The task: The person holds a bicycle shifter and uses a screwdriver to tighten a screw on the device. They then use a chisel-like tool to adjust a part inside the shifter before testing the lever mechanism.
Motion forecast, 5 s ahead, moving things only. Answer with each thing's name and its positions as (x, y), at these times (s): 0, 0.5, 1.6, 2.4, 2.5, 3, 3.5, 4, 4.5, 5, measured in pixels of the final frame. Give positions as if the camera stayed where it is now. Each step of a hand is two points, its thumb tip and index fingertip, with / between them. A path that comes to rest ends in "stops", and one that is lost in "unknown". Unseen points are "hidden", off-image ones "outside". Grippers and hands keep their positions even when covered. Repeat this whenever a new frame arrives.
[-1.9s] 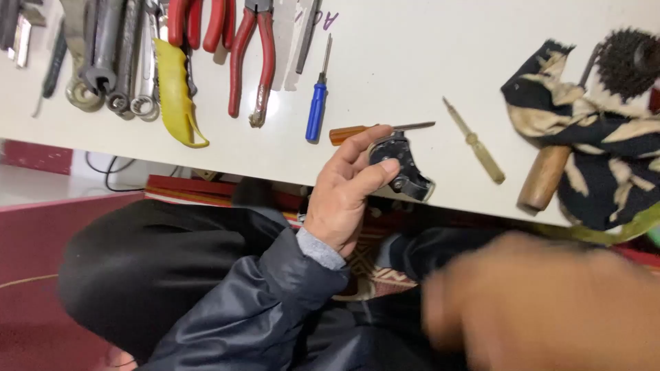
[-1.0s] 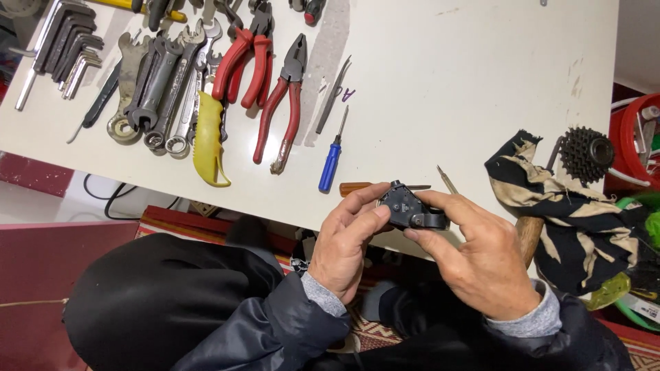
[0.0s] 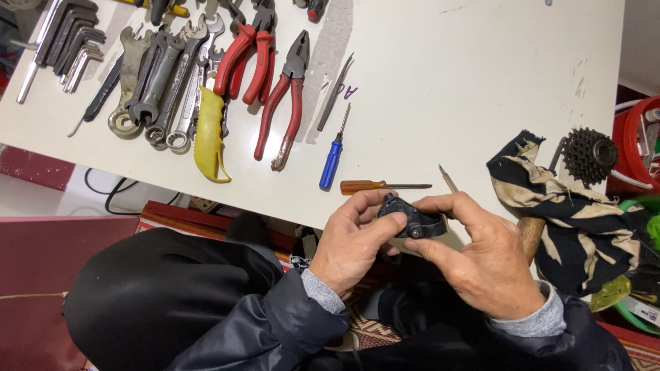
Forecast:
black bicycle shifter: (411, 218) (403, 219) (388, 210) (354, 188) (341, 181) (293, 161) (309, 166) (326, 172) stops
blue-handled screwdriver: (334, 153) (334, 153) (334, 153) (334, 153) (334, 153) (333, 133) (427, 136) (402, 197) (390, 197) (380, 199)
pale yellow tester screwdriver: (454, 189) (454, 189) (468, 166) (440, 158) (439, 160) (435, 170) stops
left hand: (402, 216)/(398, 201) (395, 217)/(387, 200) (379, 207)/(369, 195) (344, 188)/(330, 174) (331, 180)/(317, 167) (279, 164)/(268, 154) (302, 172)/(286, 165) (325, 179)/(311, 164) stops
right hand: (412, 242)/(422, 210) (401, 245)/(410, 203) (471, 176)/(463, 160) (440, 169)/(444, 151) (416, 163)/(413, 140) (331, 164)/(332, 166) (424, 139)/(428, 121) (406, 208)/(418, 190) (395, 208)/(409, 188) (391, 210)/(395, 196)

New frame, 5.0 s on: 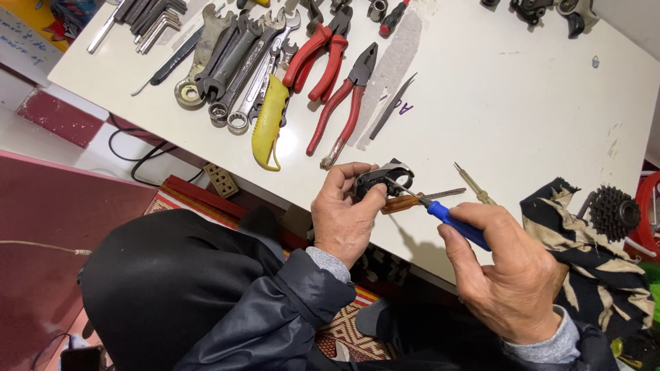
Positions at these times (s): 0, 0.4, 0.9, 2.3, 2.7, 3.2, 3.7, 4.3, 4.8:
left hand: (382, 187)/(371, 169) (385, 190)/(375, 173) (386, 192)/(378, 173) (387, 191)/(382, 173) stops
right hand: (449, 222)/(458, 210) (446, 223)/(451, 212) (442, 218)/(448, 204) (429, 213)/(424, 217) (427, 220)/(423, 222) (426, 221)/(424, 221) (425, 227)/(427, 220) stops

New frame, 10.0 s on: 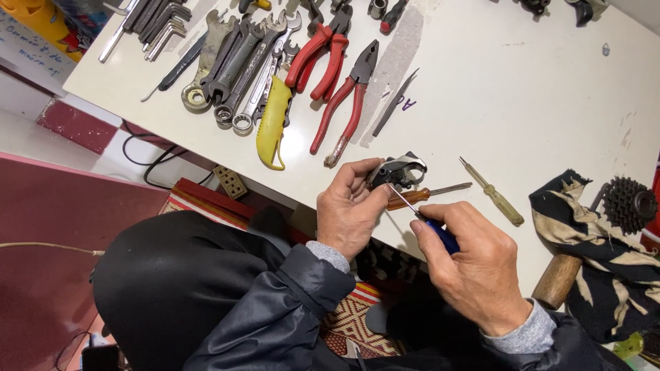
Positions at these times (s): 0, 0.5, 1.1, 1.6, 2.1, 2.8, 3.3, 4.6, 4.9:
right hand: (419, 224)/(421, 216) (420, 222)/(422, 215) (420, 222)/(420, 211) (421, 223)/(424, 215) (415, 223)/(425, 223) (425, 216)/(423, 219) (424, 216)/(421, 215) (416, 218)/(420, 215) (407, 229)/(415, 217)

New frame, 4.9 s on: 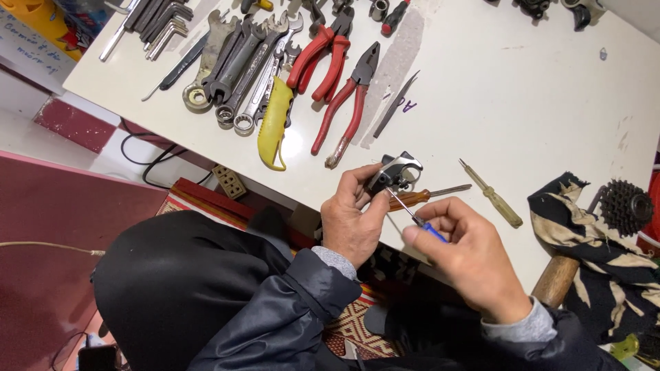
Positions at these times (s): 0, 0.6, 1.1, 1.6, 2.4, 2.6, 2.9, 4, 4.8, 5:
black bicycle shifter: (395, 173) (395, 173) (395, 174) (395, 174) (397, 174) (396, 175) (396, 173) (395, 175) (390, 188) (391, 187)
blue-handled screwdriver: (424, 225) (427, 221) (424, 225) (425, 224) (422, 225) (421, 223) (419, 226) (418, 223) (438, 216) (437, 219)
right hand: (407, 232)/(415, 220) (415, 226)/(425, 217) (406, 233)/(421, 219) (409, 230)/(419, 217) (414, 226)/(416, 220) (414, 223)/(417, 216) (412, 227)/(416, 222) (416, 219)/(413, 230) (431, 220)/(429, 211) (431, 221)/(431, 214)

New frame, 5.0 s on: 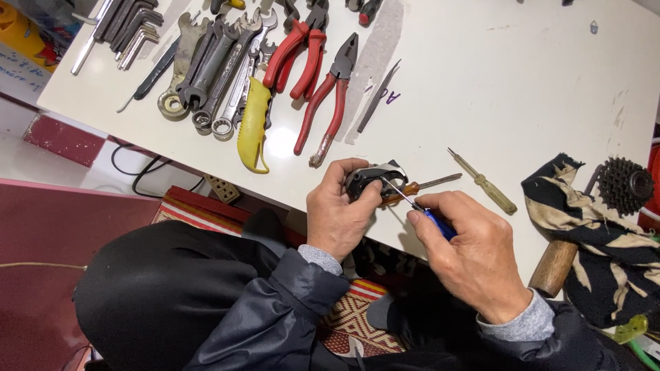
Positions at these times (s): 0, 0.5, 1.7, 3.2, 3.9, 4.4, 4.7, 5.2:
black bicycle shifter: (376, 181) (379, 181) (371, 172) (407, 174) (396, 165) (382, 154) (397, 159) (435, 173)
blue-handled screwdriver: (424, 211) (422, 214) (464, 195) (452, 203) stops
left hand: (378, 184)/(369, 168) (380, 187)/(372, 174) (367, 176)/(353, 162) (385, 182)/(395, 165) (385, 180)/(379, 148) (370, 172)/(365, 142) (386, 174)/(385, 140) (424, 190)/(419, 154)
right hand: (416, 214)/(417, 207) (416, 215)/(417, 207) (457, 195)/(459, 185) (477, 191)/(490, 176) (473, 197)/(484, 195) (468, 200)/(482, 182) (593, 231)/(589, 231) (547, 259)/(584, 261)

